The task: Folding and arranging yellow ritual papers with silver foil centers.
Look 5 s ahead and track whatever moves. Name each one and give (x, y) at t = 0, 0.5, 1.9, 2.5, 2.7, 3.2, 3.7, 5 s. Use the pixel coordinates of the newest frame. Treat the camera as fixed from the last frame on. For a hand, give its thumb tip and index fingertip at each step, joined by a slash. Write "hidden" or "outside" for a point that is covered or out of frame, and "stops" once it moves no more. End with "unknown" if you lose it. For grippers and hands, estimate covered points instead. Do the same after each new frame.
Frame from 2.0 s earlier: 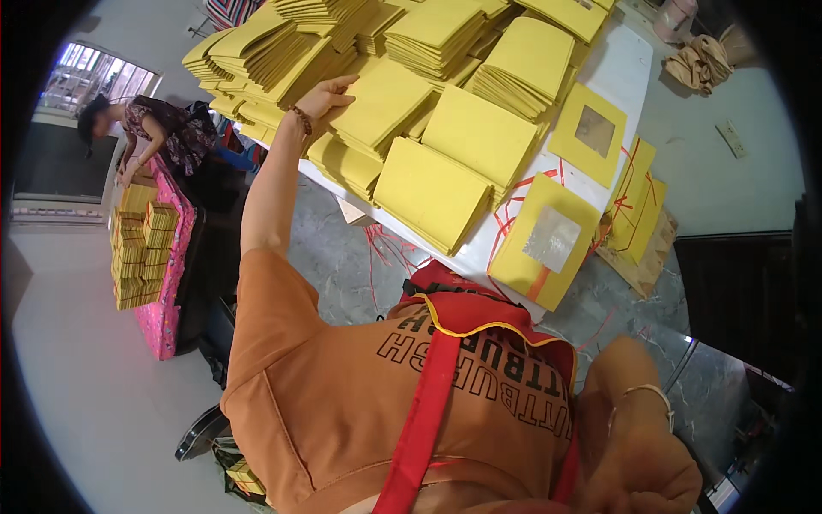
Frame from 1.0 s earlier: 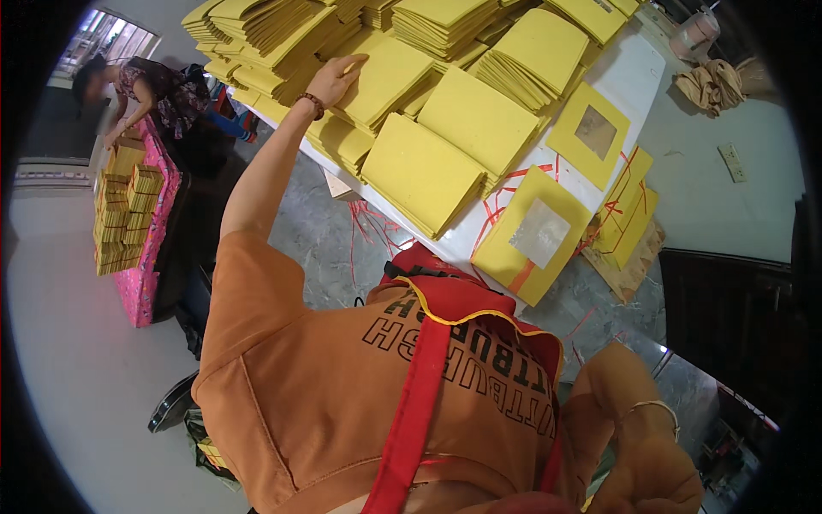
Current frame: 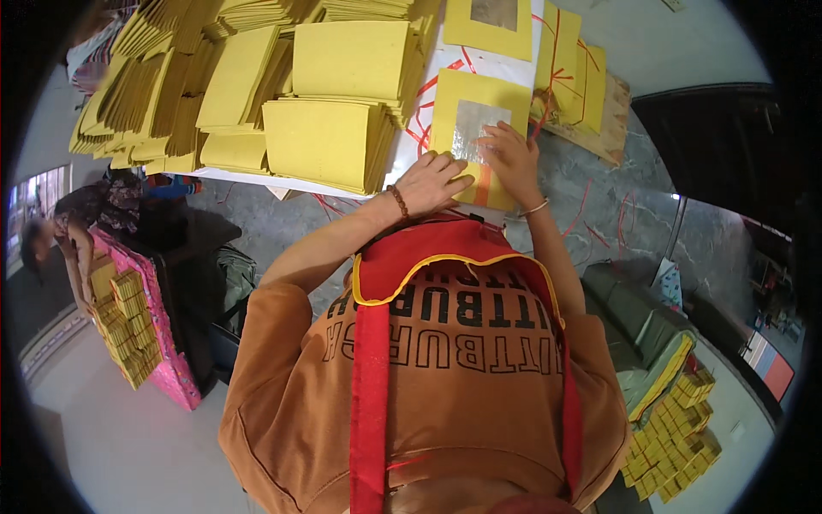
yellow ritual paper batch with silver foil: (478, 136) (478, 136) (482, 129) (473, 159) (478, 146) (473, 143) (474, 145) (511, 187)
left hand: (452, 202)/(470, 180) (459, 184)/(458, 180) (452, 155)/(452, 140) (429, 185)/(441, 175) (438, 152)/(429, 144) (438, 143)/(426, 130) (480, 165)/(483, 133) (490, 205)/(515, 197)
right hand: (485, 149)/(485, 135) (522, 151)/(506, 147) (511, 162)/(508, 150) (501, 206)/(501, 190) (501, 177)/(504, 166) (500, 162)/(514, 140) (499, 162)/(513, 142) (542, 168)/(520, 142)

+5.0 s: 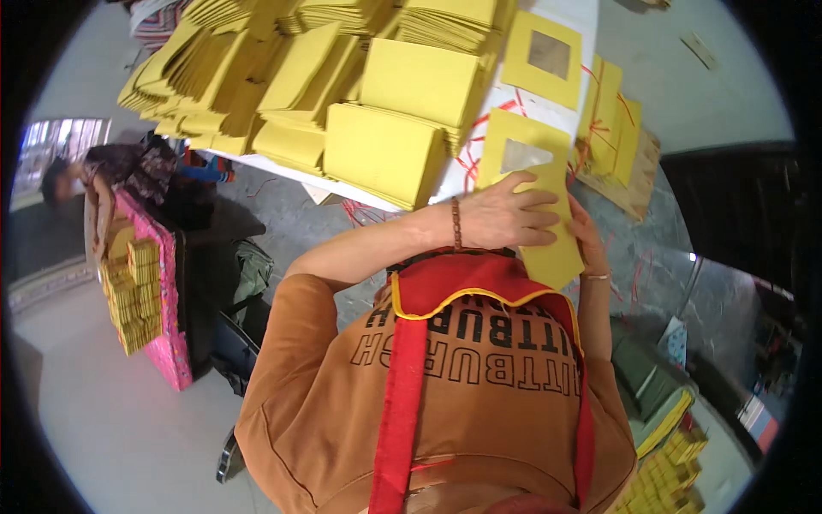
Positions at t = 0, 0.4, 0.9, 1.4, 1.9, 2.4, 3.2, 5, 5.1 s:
yellow ritual paper batch with silver foil: (546, 225) (509, 131) (291, 75) (311, 80) (302, 81) (297, 68) stops
yellow ritual paper batch with silver foil: (524, 152) (524, 152) (524, 152) (524, 152) (524, 152) (527, 178) (531, 173) (524, 193) (525, 193)
left hand: (527, 237)/(551, 233) (474, 148)/(451, 85) (267, 76)/(275, 54) (285, 78)/(285, 59) (277, 70)/(273, 51) (502, 230)/(518, 206) (497, 206)/(495, 205) (485, 183)/(476, 178) (485, 182)/(476, 176)
right hand: (576, 210)/(559, 185) (539, 147)/(553, 111) (536, 179)/(533, 161) (518, 194)/(515, 180) (549, 190)/(548, 177) (539, 196)/(538, 190) (550, 190)/(538, 190) (538, 211)/(546, 195) (538, 210)/(546, 193)

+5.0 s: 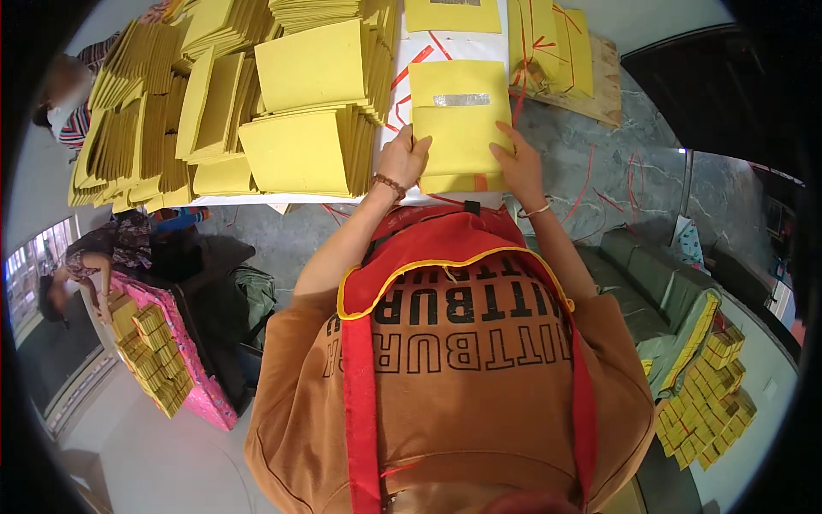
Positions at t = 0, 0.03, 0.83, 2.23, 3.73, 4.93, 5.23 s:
yellow ritual paper batch with silver foil: (462, 139) (463, 139) (460, 140) (410, 108) (230, 96) (227, 89) (229, 89)
left hand: (428, 139)/(418, 137) (428, 138)/(418, 134) (470, 172)/(473, 137) (352, 142)/(327, 98) (203, 117)/(199, 95) (200, 107)/(210, 105) (199, 105)/(203, 106)
right hand: (495, 150)/(500, 130) (494, 149)/(499, 129) (480, 149)/(490, 119) (444, 97)/(442, 76) (501, 131)/(498, 125) (495, 136)/(492, 129) (493, 133)/(489, 127)

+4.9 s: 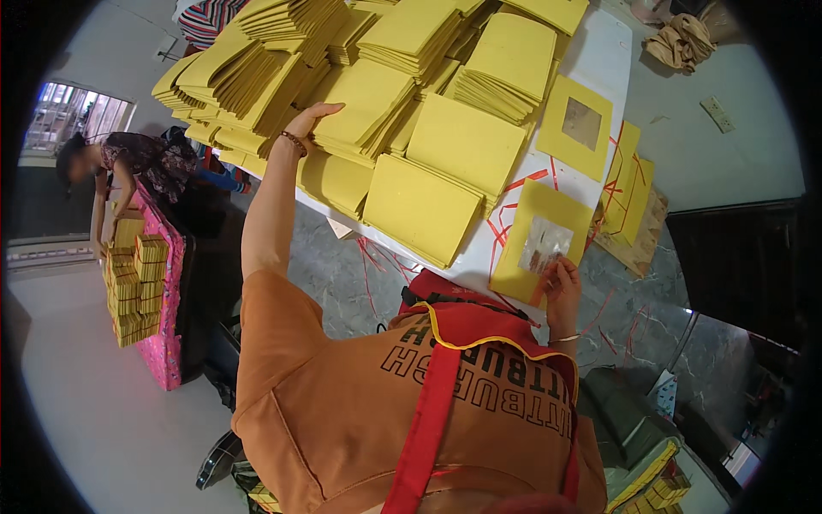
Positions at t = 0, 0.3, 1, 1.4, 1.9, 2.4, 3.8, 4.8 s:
left hand: (339, 104)/(343, 107) (341, 103)/(335, 104) (513, 274)/(515, 248) (511, 290)/(529, 268) (519, 262)/(518, 260) (514, 264)/(512, 257) (508, 272)/(517, 261) (502, 249)/(497, 232)

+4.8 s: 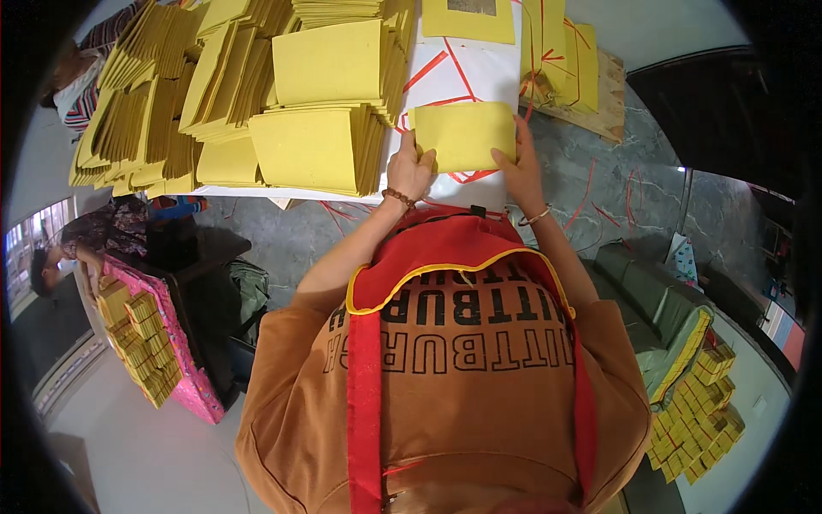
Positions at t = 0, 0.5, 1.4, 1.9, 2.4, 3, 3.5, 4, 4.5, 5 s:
yellow ritual paper batch with silver foil: (465, 136) (459, 136) (456, 137) (450, 132) (509, 179) (250, 65) (229, 79) (241, 79) (225, 75) (209, 78)
left hand: (430, 151)/(420, 135) (433, 157)/(417, 123) (469, 158)/(470, 127) (466, 167)/(468, 132) (503, 193)/(534, 180) (207, 99)/(197, 70) (198, 87)/(199, 66) (212, 90)/(204, 73) (182, 80)/(168, 71) (420, 193)/(438, 174)
right hand: (496, 150)/(508, 124) (490, 145)/(495, 126) (462, 143)/(463, 111) (473, 127)/(472, 103) (531, 161)/(520, 129) (478, 121)/(470, 97) (493, 130)/(490, 119) (476, 133)/(472, 124) (458, 133)/(453, 121) (502, 143)/(501, 131)

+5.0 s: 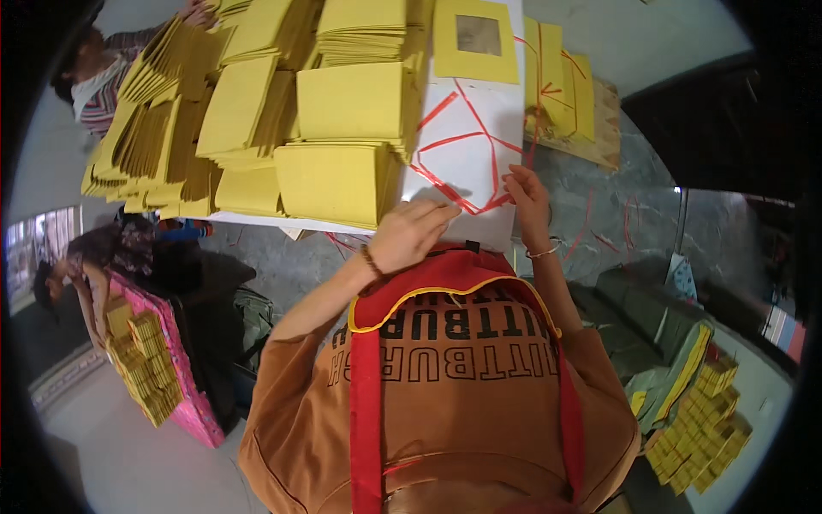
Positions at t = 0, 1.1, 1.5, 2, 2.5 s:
left hand: (437, 228)/(454, 210) (488, 199)/(494, 170) (491, 260)/(501, 237) (435, 291)/(437, 271) (442, 294)/(447, 272)
right hand: (510, 181)/(509, 169) (521, 216)/(516, 206) (509, 220)/(504, 219) (426, 246)/(423, 247) (431, 257)/(426, 256)

